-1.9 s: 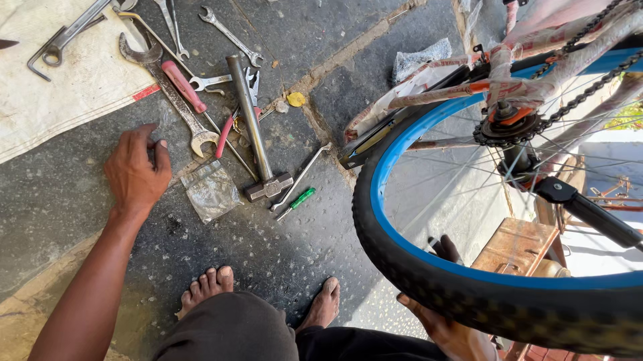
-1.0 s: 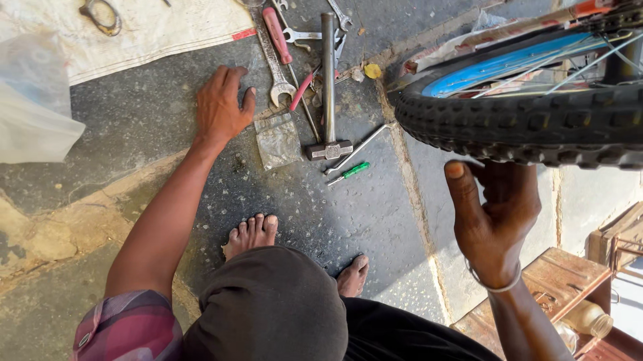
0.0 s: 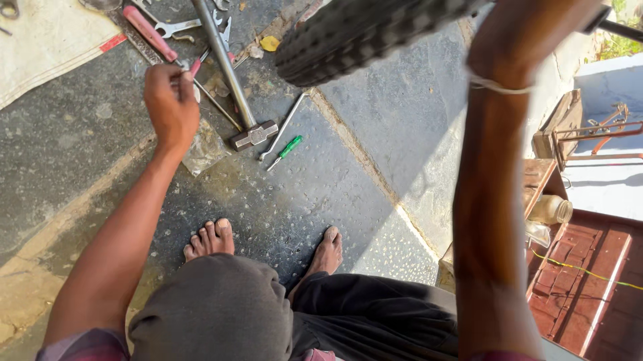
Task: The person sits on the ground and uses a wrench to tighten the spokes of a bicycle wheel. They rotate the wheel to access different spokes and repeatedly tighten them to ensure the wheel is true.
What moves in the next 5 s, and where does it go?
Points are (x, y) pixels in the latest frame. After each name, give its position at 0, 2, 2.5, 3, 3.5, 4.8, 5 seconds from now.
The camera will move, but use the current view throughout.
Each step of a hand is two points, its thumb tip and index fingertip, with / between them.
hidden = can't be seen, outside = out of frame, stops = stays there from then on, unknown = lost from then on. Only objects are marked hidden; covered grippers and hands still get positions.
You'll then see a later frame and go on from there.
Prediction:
bicycle wheel with blue rim and black tire: (367, 35) (367, 35) (367, 35) (367, 35) hidden outside outside
round silver spoke wrench: (183, 67) hidden (327, 290) (480, 212) hidden (286, 76) (275, 73)
left hand: (188, 78)/(182, 78) (51, 242)/(48, 228) (187, 277)/(195, 265) (212, 115)/(190, 20) unknown
right hand: (378, 50)/(394, 6) (499, 318)/(511, 326) (307, 302)/(314, 302) (437, 214)/(451, 195) unknown

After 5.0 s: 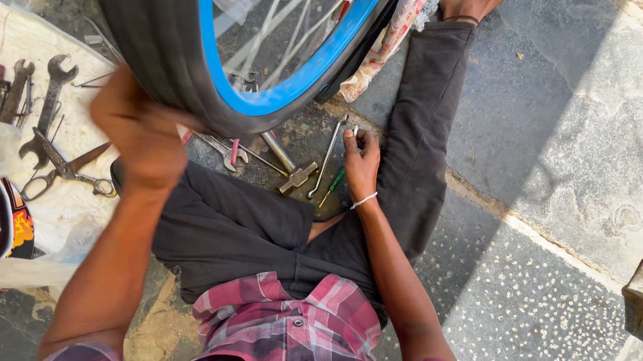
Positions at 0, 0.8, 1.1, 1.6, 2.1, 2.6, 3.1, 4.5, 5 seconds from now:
bicycle wheel with blue rim and black tire: (256, 58) (253, 61) (250, 47) (264, 79) (241, 22) (239, 36) (246, 51) (269, 16) (247, 29)
round silver spoke wrench: (355, 131) (354, 129) (358, 131) (370, 131) (266, 160) (330, 142) (347, 122) (265, 31) hidden
left hand: (205, 123)/(187, 87) (180, 140)/(127, 60) (260, 129)/(219, 88) (269, 150)/(233, 115) (263, 116)/(236, 85) (258, 126)/(238, 102) (255, 138)/(229, 107) (202, 92)/(224, 55) (186, 78)/(214, 43)
right hand: (349, 129)/(351, 134) (352, 128)/(348, 134) (355, 131)/(351, 136) (364, 128)/(366, 131) (232, 195)/(287, 163) (314, 155)/(331, 140) (333, 136)/(346, 123) (258, 60)/(270, 24) (263, 32)/(264, 14)

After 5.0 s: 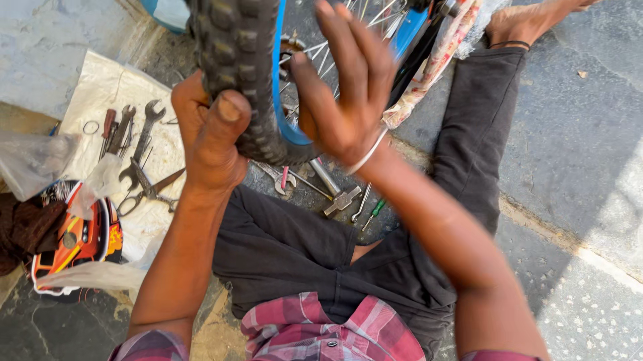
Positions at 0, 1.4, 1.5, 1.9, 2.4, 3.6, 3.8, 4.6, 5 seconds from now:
bicycle wheel with blue rim and black tire: (286, 65) (284, 81) (283, 78) (272, 79) (272, 85) (290, 62) (284, 69) (273, 68) (292, 79)
round silver spoke wrench: hidden (295, 77) (323, 52) (272, 27) (274, 46) (312, 36) (286, 32) (283, 33) (304, 55)
left hand: (236, 107)/(260, 79) (239, 108)/(243, 35) (247, 103)/(231, 28) (239, 104)/(224, 54) (238, 110)/(230, 55) (216, 81)/(231, 39) (211, 82)/(242, 42) (216, 100)/(240, 38) (236, 101)/(254, 54)
right hand: (296, 67)/(294, 53) (303, 99)/(308, 74) (313, 81)/(325, 55) (298, 76)/(298, 21) (295, 63)/(288, 46) (307, 64)/outside (303, 90)/(292, 3) (290, 64)/(305, 51) (300, 61)/(321, 39)

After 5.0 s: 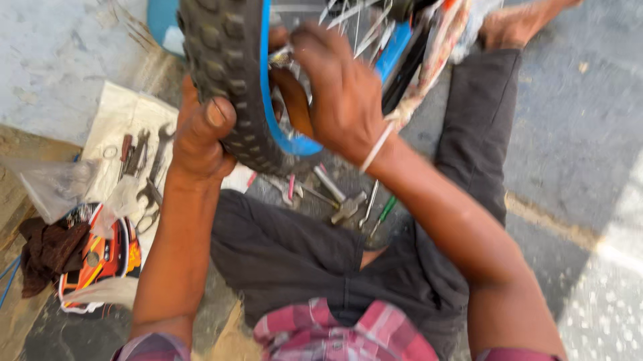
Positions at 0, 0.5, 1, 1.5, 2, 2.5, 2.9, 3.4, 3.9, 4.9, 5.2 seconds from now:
bicycle wheel with blue rim and black tire: (271, 80) (264, 69) (263, 77) (259, 82) (259, 78) (263, 85) (261, 89) (263, 93) (259, 82) (266, 90) (274, 88)
round silver spoke wrench: (280, 55) (283, 34) (269, 66) (264, 56) (268, 56) (272, 58) (262, 44) (273, 63) (267, 57) (274, 59) (304, 43)
left hand: (217, 106)/(234, 60) (210, 111)/(211, 46) (212, 132)/(230, 77) (212, 123)/(220, 70) (214, 115)/(231, 72) (223, 116)/(227, 73) (218, 95)/(214, 51) (222, 115)/(231, 73) (227, 108)/(232, 65) (235, 118)/(232, 68) (217, 110)/(222, 57)
right hand: (278, 62)/(293, 38) (280, 71)/(287, 22) (264, 96)/(261, 40) (275, 85)/(273, 49) (283, 69)/(285, 54) (278, 82)/(285, 55) (274, 73)/(276, 27) (274, 80)/(277, 56) (270, 71)/(273, 39) (281, 88)/(284, 62) (303, 73)/(308, 42)

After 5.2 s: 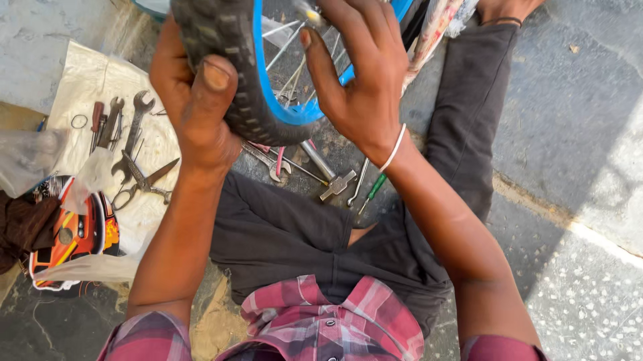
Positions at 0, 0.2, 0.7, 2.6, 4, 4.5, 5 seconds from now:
bicycle wheel with blue rim and black tire: (276, 62) (277, 58) (271, 62) (250, 62) (262, 60) (268, 60) (272, 59)
round silver spoke wrench: (309, 14) (278, 29) (280, 41) (255, 7) (267, 7) stops
left hand: (216, 83)/(218, 25) (215, 79)/(238, 45) (211, 88)/(239, 22) (175, 49)/(182, 17) (206, 33)/(216, 39) (204, 26)/(208, 44) (212, 30)/(220, 30)
right hand: (307, 48)/(315, 12) (293, 76)/(278, 3) (281, 59)/(291, 36) (259, 28)/outside (287, 43)/(275, 21) (260, 28)/outside (278, 37)/outside

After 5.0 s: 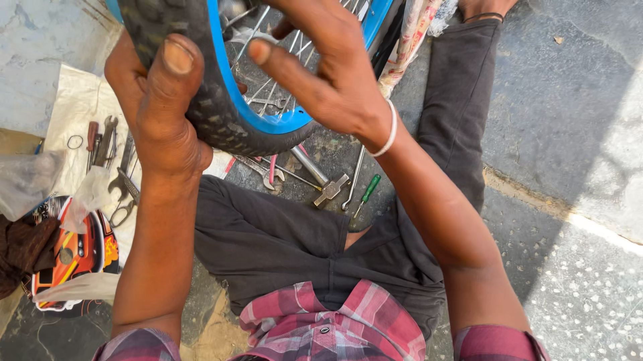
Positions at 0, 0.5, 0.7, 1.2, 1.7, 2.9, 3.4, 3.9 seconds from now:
bicycle wheel with blue rim and black tire: (246, 70) (242, 70) (250, 74) (236, 70) (245, 76) (234, 77) (236, 80) (234, 73)
round silver spoke wrench: (236, 14) (244, 29) (246, 21) (236, 22) (261, 32) (229, 20) hidden hidden
left hand: (181, 46)/(193, 44) (186, 64)/(191, 52) (188, 66)/(193, 48) (188, 58)/(197, 53) (189, 61)/(202, 67) (169, 68)/(172, 57) (177, 75)/(187, 68) (179, 80)/(189, 48)
right hand: (252, 47)/(250, 2) (262, 48)/(260, 20) (265, 45)/(261, 3) (250, 51)/(253, 20) (257, 53)/(262, 32) (241, 54)/(244, 8) unknown

